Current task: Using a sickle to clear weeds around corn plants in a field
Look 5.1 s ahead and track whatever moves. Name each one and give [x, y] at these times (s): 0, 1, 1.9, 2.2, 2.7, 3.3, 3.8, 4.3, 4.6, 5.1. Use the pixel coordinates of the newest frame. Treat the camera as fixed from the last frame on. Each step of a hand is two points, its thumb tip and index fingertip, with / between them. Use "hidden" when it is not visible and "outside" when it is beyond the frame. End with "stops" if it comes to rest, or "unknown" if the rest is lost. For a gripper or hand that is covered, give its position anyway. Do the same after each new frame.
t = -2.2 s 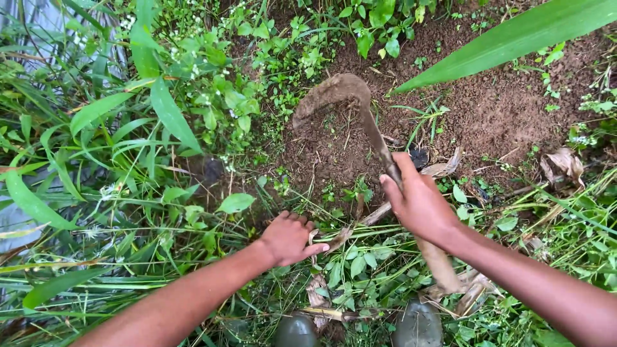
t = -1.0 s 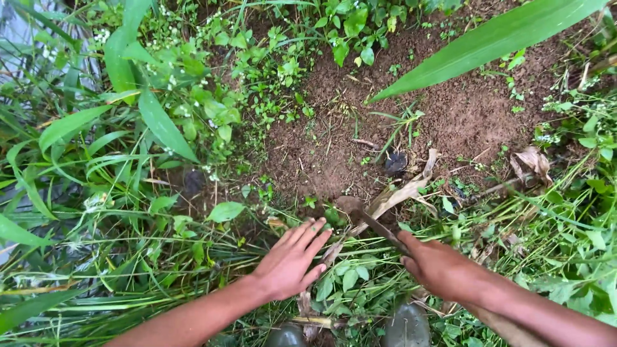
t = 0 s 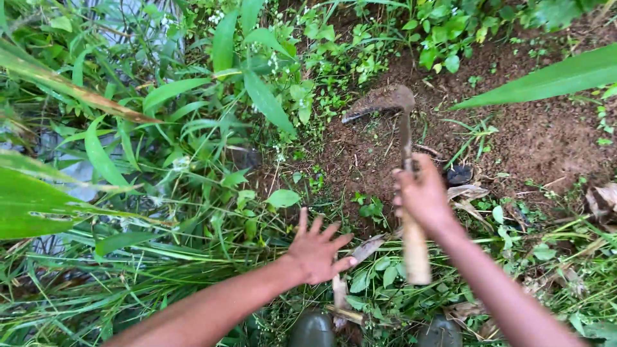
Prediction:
sickle with wooden handle: [407, 159] [357, 199] [366, 177] [344, 213] [343, 173] [327, 180] [324, 180] [372, 172] [360, 185] [333, 178]
left hand: [358, 263]/[355, 235] [332, 261]/[335, 245] [323, 266]/[332, 246] [323, 265]/[331, 223] [333, 263]/[323, 221] [313, 264]/[313, 226] [314, 259]/[312, 231] [338, 193]/[339, 174] [315, 163]/[306, 128] [270, 160]/[264, 154]
right hand: [398, 175]/[400, 163] [345, 217]/[357, 197] [353, 188]/[370, 170] [332, 225]/[344, 210] [331, 183]/[343, 171] [316, 189]/[327, 179] [320, 185]/[325, 174] [361, 181]/[379, 163] [346, 200]/[367, 182] [317, 197]/[334, 176]

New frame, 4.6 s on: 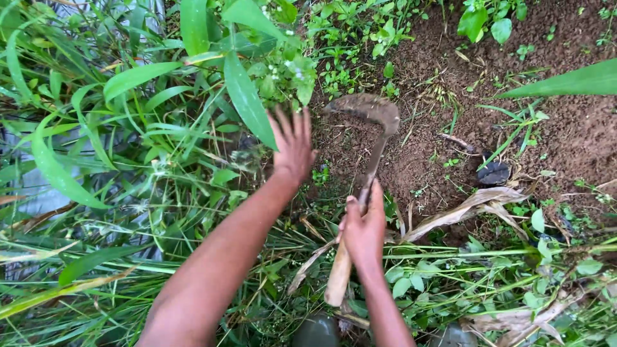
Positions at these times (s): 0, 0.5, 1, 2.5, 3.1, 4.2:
sickle with wooden handle: [368, 183] [337, 174] [327, 193] [364, 223] [347, 191] [378, 218]
left hand: [317, 153]/[306, 112] [269, 144]/[262, 137] [258, 149]/[257, 143] [320, 245]/[308, 239] [297, 259]/[292, 257] [320, 249]/[306, 253]
right hand: [352, 201]/[376, 179] [318, 197]/[339, 171] [317, 208]/[326, 188] [361, 236]/[356, 220] [343, 195]/[343, 193] [378, 229]/[372, 218]

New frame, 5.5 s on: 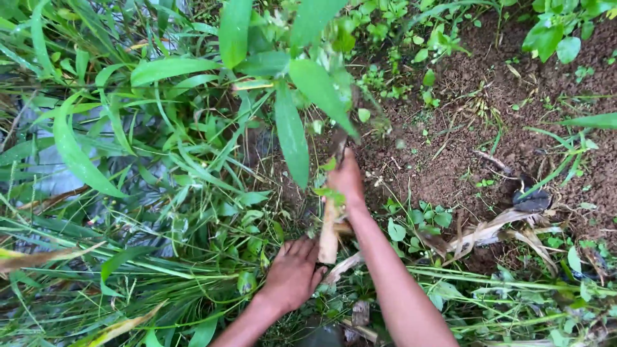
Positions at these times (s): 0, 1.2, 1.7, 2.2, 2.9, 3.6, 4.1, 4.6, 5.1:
sickle with wooden handle: [340, 159] [348, 157] [342, 180] [355, 155] [377, 203] [428, 254] [451, 215] [374, 144] [406, 307]
left hand: [326, 269]/[320, 243] [328, 271]/[322, 243] [329, 270]/[322, 254] [329, 273]/[320, 245] outside [361, 291]/[343, 252] [357, 293]/[336, 269] [325, 260]/[307, 245] outside/[299, 318]
right hand: [332, 165]/[332, 160] [359, 140]/[366, 130] [338, 172]/[335, 182] [348, 157]/[350, 157] [361, 213]/[361, 210] [416, 265]/[413, 234] [439, 220]/[442, 221] [369, 148]/[363, 143] [420, 339]/[402, 320]

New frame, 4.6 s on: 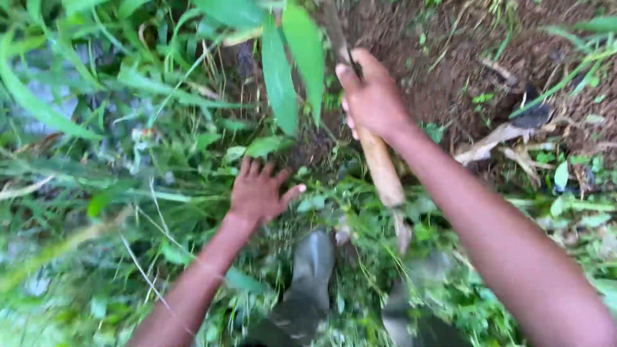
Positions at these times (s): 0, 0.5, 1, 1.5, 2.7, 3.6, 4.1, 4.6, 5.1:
sickle with wooden handle: [349, 66] [370, 230] outside outside outside outside outside outside outside
left hand: [304, 188]/[291, 173] [307, 258]/[289, 235] outside/[312, 336] outside outside outside outside outside outside
right hand: [341, 71]/[338, 64] [376, 257]/[368, 240] outside outside outside outside outside outside outside

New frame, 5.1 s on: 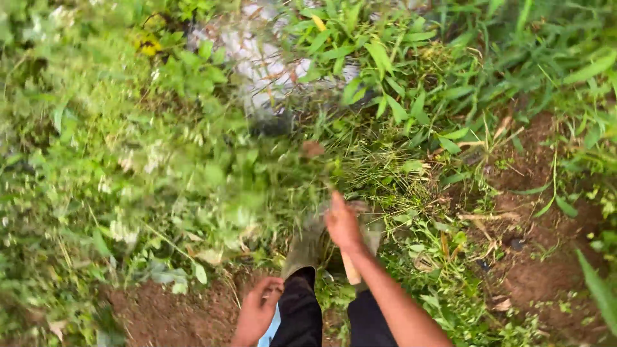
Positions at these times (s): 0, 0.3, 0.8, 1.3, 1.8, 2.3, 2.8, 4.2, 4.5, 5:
sickle with wooden handle: [334, 198] [387, 159] [324, 219] [350, 213] [397, 188] [400, 196] [331, 164] [260, 137] [306, 177] [228, 150]
bunch of white-flowered weeds: hidden hidden [230, 196] [230, 196] [230, 196] [230, 196] [206, 189] [250, 210] [275, 218] [275, 223]
left hand: [281, 288]/[285, 284] [311, 298]/[317, 296] [330, 286]/[333, 276] [322, 202]/[314, 188] [323, 208]/[307, 194] [258, 131]/[229, 115] [217, 168]/[216, 166] [249, 221]/[243, 212] [273, 218]/[278, 221] [275, 223]/[281, 224]
right hand: [328, 210]/[331, 192] [375, 175]/[385, 164] [334, 237]/[326, 215] [346, 222]/[344, 212] [390, 205]/[388, 192] [393, 214]/[392, 199] [327, 174]/[327, 164] [267, 159]/[269, 155] [306, 188]/[306, 180] [238, 166]/[241, 162]

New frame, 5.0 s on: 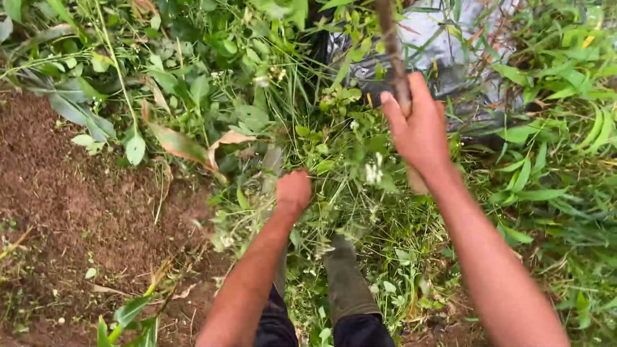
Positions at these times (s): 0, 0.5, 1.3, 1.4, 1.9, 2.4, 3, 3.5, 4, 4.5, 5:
sickle with wooden handle: [397, 72] [446, 170] [497, 178] [535, 159] [404, 250] [446, 257] outside [376, 218] [302, 236] [492, 260] [352, 246]
bunch of white-flowered weeds: [313, 188] [332, 196] [377, 212] [370, 211] [453, 230] [354, 207] [324, 206] [277, 195] [272, 189] [270, 196] [265, 186]
left hand: [302, 183]/[302, 188] [309, 188]/[308, 193] [341, 223]/[337, 213] [346, 222]/[329, 203] [483, 146]/[410, 115] [358, 194]/[362, 142] [328, 188]/[327, 185] [304, 188]/[301, 193] [304, 187]/[299, 191] [305, 191]/[301, 195] [306, 184]/[302, 188]
right hand: [386, 103]/[393, 103] [447, 174]/[441, 179] [483, 201]/[489, 193] [513, 179]/[514, 177] [398, 254]/[392, 252] [435, 265]/[431, 265] [592, 214]/[592, 218] [379, 216]/[370, 221] [310, 230]/[299, 236] [424, 234]/[425, 235] [350, 248]/[335, 250]

